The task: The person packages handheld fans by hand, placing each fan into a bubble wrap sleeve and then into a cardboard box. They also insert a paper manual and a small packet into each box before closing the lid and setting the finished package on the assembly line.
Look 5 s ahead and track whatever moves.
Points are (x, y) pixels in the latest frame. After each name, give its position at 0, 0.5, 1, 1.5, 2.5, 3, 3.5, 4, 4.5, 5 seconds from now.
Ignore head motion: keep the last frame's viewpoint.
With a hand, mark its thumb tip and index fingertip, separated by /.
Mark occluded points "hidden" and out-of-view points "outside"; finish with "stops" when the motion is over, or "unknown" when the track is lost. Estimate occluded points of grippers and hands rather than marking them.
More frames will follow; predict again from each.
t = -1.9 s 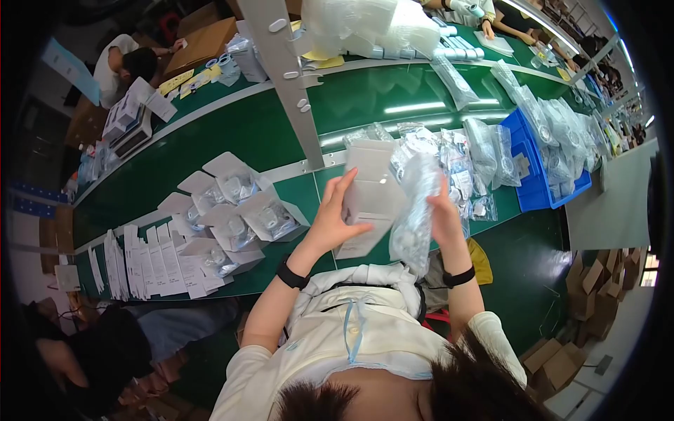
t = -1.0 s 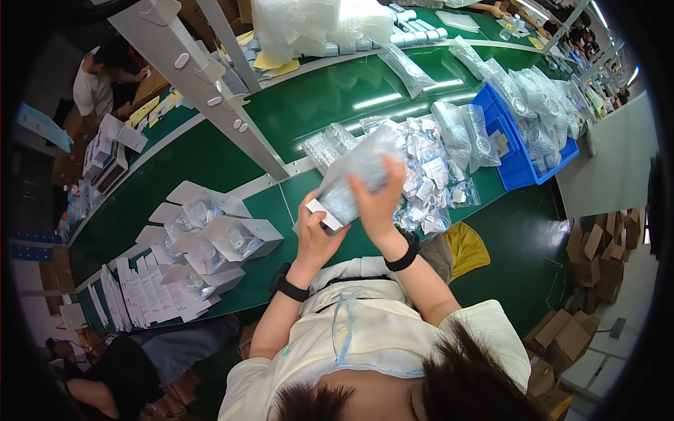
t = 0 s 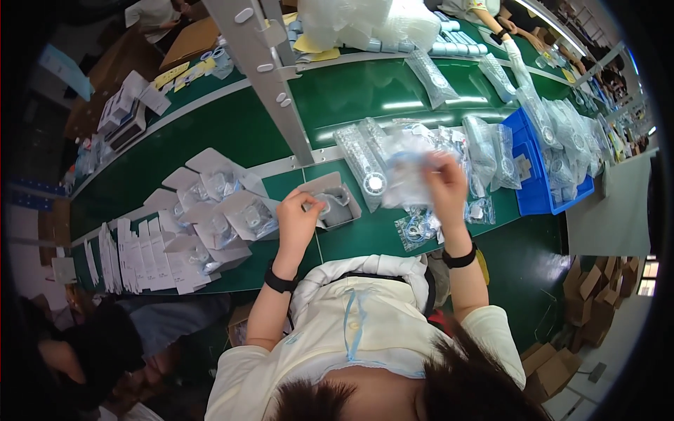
white cardboard box: (332, 202) (324, 198) (330, 199) (311, 194) (277, 200) stops
white cardboard box: hidden hidden hidden hidden (123, 259) (388, 185) (375, 178) (362, 170) (339, 182) (333, 210)
bubble-wrapped handheld fan: (334, 204) (325, 201) (317, 199) (310, 197) (282, 203) hidden hidden hidden hidden hidden
bubble-wrapped handheld fan: (432, 79) (432, 79) (432, 79) (432, 79) (432, 79) (432, 79) (382, 82) (422, 89) (369, 175) (357, 208)
small plastic accessory packet: (406, 177) (325, 202) (335, 202) hidden hidden hidden hidden hidden hidden hidden
left hand: (323, 206)/(315, 204) (321, 201)/(314, 199) (326, 200)/(320, 200) (183, 266)/(168, 263) (130, 273)/(120, 282) (365, 261)/(328, 220) (369, 225)/(357, 184) (363, 207)/(340, 178) (353, 214)/(320, 199) (338, 232)/(325, 218)
right hand: (424, 170)/(425, 161) (344, 228)/(336, 222) (349, 222)/(343, 204) (321, 222)/(321, 182) (332, 206)/(328, 178) (388, 270)/(353, 201) (378, 78)/(387, 65) (426, 89)/(430, 69) (362, 188)/(360, 167) (453, 175)/(458, 169)

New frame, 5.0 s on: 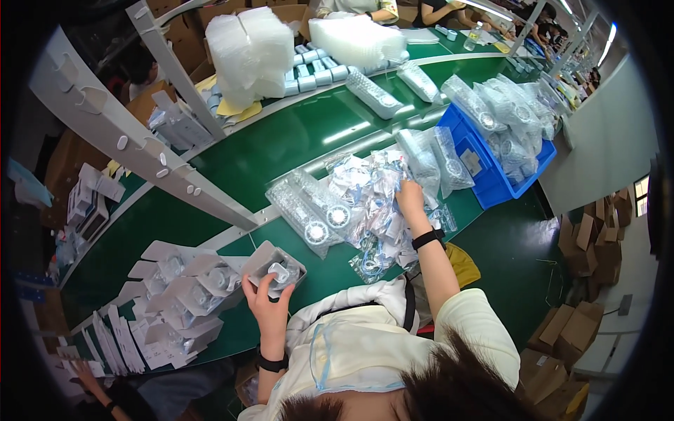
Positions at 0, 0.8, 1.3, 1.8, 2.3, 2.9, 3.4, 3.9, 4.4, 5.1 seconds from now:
white cardboard box: (219, 278) (219, 278) (219, 278) (219, 278) (226, 277) (240, 296) stops
white cardboard box: (274, 272) (293, 263) (289, 262) (289, 268) (262, 233) (214, 241) (207, 252) stops
white cardboard box: hidden hidden hidden hidden hidden hidden (149, 331) (170, 337) (320, 252) (283, 227)
bubble-wrapped handheld fan: (373, 94) (373, 94) (373, 94) (373, 94) (373, 94) (373, 94) (373, 94) (373, 94) (373, 94) (302, 118)
small plastic accessory packet: (398, 184) (291, 258) (303, 265) (304, 265) hidden hidden hidden hidden hidden hidden
left hand: (289, 288)/(273, 278) (286, 266)/(281, 265) (291, 265)/(284, 262) (284, 265)/(278, 263) (248, 294)/(244, 283) (150, 347)/(135, 344) (145, 326)/(141, 325) (185, 361)/(130, 337) (345, 293)/(308, 243) (308, 253)/(263, 236)
right hand: (400, 193)/(404, 185) (306, 266)/(301, 266) (319, 281)/(314, 266) (322, 278)/(304, 246) (291, 255)/(280, 215) (253, 254)/(236, 222) (283, 242)/(274, 216) (260, 325)/(223, 257) (317, 122)/(311, 127) (305, 105)/(308, 88)

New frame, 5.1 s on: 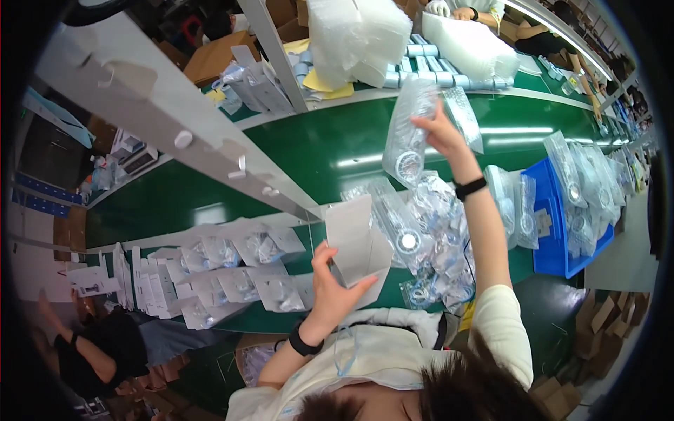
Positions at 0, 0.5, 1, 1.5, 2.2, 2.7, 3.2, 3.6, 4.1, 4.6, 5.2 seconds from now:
white cardboard box: (284, 293) (284, 293) (284, 293) (284, 293) (284, 293) (292, 285) (271, 310) (252, 316) stops
white cardboard box: (358, 247) (360, 288) (354, 287) (354, 296) (357, 297) (326, 288) (311, 260) (282, 280) stops
white cardboard box: hidden hidden hidden hidden hidden hidden hidden hidden (134, 279) (178, 344) (417, 282)
bubble-wrapped handheld fan: (411, 132) (393, 252) (355, 283) (355, 287) hidden hidden hidden hidden hidden hidden hidden
bubble-wrapped handheld fan: (464, 119) (464, 119) (464, 119) (464, 119) (464, 119) (464, 119) (464, 119) (464, 119) (464, 119) (395, 137) (427, 332)
small plastic accessory packet: hidden hidden (419, 297) (427, 273) (361, 285) (336, 281) hidden hidden hidden hidden hidden
left hand: (373, 278)/(333, 248) (384, 283)/(341, 262) (362, 296)/(331, 279) (346, 289)/(340, 285) (351, 289)/(343, 285) (312, 300)/(289, 292) (279, 324)/(268, 320) (198, 326)/(188, 318) (150, 295)/(130, 298) (215, 392)/(194, 361) (395, 318)/(388, 265)
right hand: (415, 114)/(420, 94) (389, 252)/(426, 228) (425, 294)/(428, 278) (415, 287)/(429, 270) (369, 298)/(376, 261) (342, 305)/(339, 259) (327, 283)/(329, 236) (328, 291)/(326, 245) (422, 141)/(432, 125) (393, 129)/(405, 102) (426, 294)/(439, 244)

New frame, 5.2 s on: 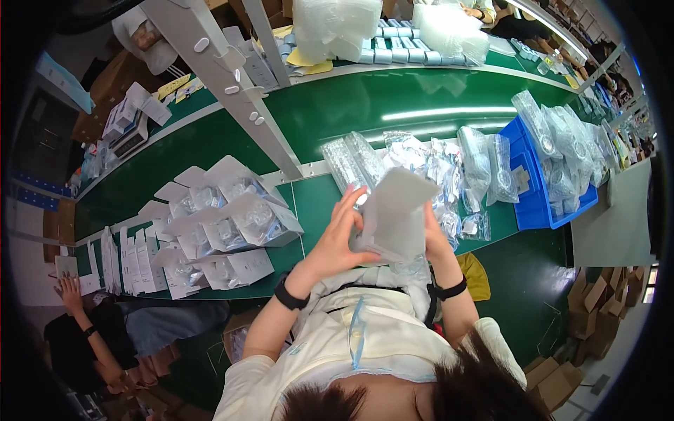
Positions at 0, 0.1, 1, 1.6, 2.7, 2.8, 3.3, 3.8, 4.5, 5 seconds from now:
white cardboard box: (395, 218) (390, 212) (337, 215) (325, 227) (334, 242) (340, 243) (54, 283) (115, 146) (155, 106) (153, 104)
white cardboard box: (179, 202) (179, 202) (179, 202) (179, 202) (179, 202) (179, 202) (179, 202) (193, 197) (193, 81) (192, 81)
bubble-wrapped handheld fan: (411, 268) (408, 266) (336, 227) (329, 232) hidden hidden hidden hidden hidden hidden
small plastic accessory packet: hidden hidden hidden (403, 147) (339, 244) hidden hidden hidden hidden hidden
left hand: (377, 256)/(363, 195) (375, 256)/(361, 197) (350, 243)/(315, 226) (327, 245)/(318, 237) (328, 231)/(323, 223) (337, 240)/(328, 224) (96, 323)/(53, 294) (131, 156)/(112, 129) (170, 113)/(150, 101) (169, 112)/(149, 106)
right hand: (405, 231)/(413, 186) (409, 225)/(419, 184) (369, 217)/(368, 198) (402, 137)/(400, 130) (351, 262)/(342, 213) (351, 264)/(349, 203) (198, 195)/(170, 141) (184, 177)/(182, 175) (190, 62)/(191, 57) (190, 65)/(188, 59)

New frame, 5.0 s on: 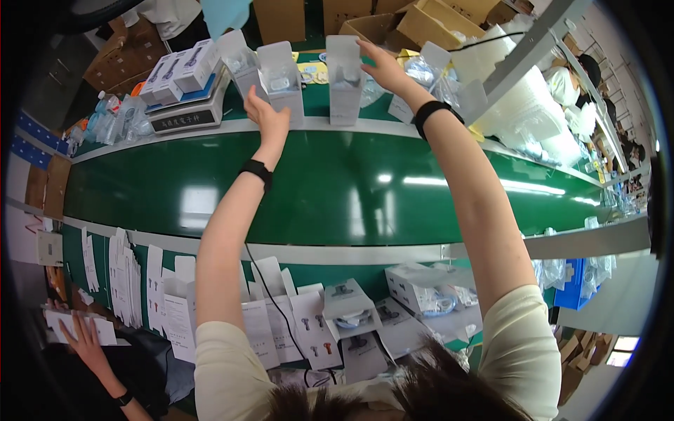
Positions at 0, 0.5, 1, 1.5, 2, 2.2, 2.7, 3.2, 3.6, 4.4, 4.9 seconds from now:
white cardboard box: (459, 288) (459, 288) (459, 288) (459, 288) (459, 288) (459, 288) (456, 221) (408, 110) (407, 107) (440, 134) (440, 134)
white cardboard box: (280, 86) (279, 81) (279, 81) (279, 81) (275, 67) (274, 83) stops
white cardboard box: (350, 307) (351, 312) (336, 154) (323, 113) (320, 108) (320, 108) (303, 112) (234, 110) (238, 89) (256, 107) (256, 107)
white cardboard box: (419, 289) (419, 289) (411, 164) (377, 87) stops
left hand: (288, 107)/(259, 83) (344, 315)/(356, 287) (322, 133)/(323, 117) (308, 92)/(311, 81) (304, 91)/(304, 65) (310, 124)/(298, 98) (301, 133)/(295, 126) (231, 123)/(223, 118) (237, 108)/(231, 103) (344, 177)/(329, 130) (360, 390)/(306, 358)
right hand: (362, 60)/(358, 49) (448, 291)/(444, 260) (432, 120)/(414, 111) (392, 69)/(384, 54) (475, 203)/(461, 179) (488, 284)/(477, 265) (479, 198)/(472, 186) (423, 90)/(426, 87) (423, 83)/(426, 75) (475, 124)/(462, 111) (482, 319)/(499, 281)

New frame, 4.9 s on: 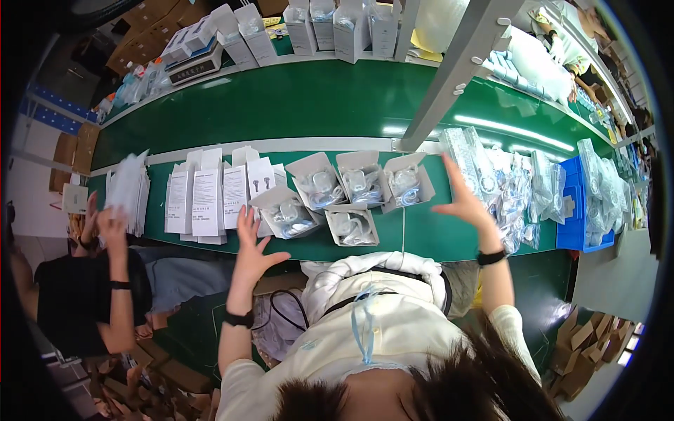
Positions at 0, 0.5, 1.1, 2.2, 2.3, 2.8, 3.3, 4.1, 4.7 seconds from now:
white cardboard box: (352, 226) (352, 226) (352, 226) (352, 226) (352, 226) (327, 192) stops
white cardboard box: (406, 183) (390, 136) (358, 123) (358, 123) (358, 123) (358, 123) (361, 122) (345, 63) (345, 63)
white cardboard box: (284, 214) (271, 185) (268, 143) stops
white cardboard box: (318, 183) (318, 183) (318, 183) (282, 185) stops
white cardboard box: (361, 180) (361, 180) (361, 180) (361, 180) (361, 180) (361, 180) (361, 180) (361, 180) (375, 108)
left hand: (289, 255)/(243, 207) (291, 210)/(251, 176) (280, 195)/(247, 173) (298, 209)/(286, 206) (297, 212)/(284, 207) (225, 211)/(199, 190) (214, 218)/(178, 208) (220, 231)/(181, 224) (228, 232)/(178, 237)
right hand: (437, 207)/(444, 155) (387, 170)/(394, 135) (392, 195)/(386, 158) (354, 190)/(353, 159) (374, 222)/(371, 179) (338, 218)/(349, 175) (361, 159)/(385, 122) (338, 138)/(353, 100) (393, 100)/(392, 96)

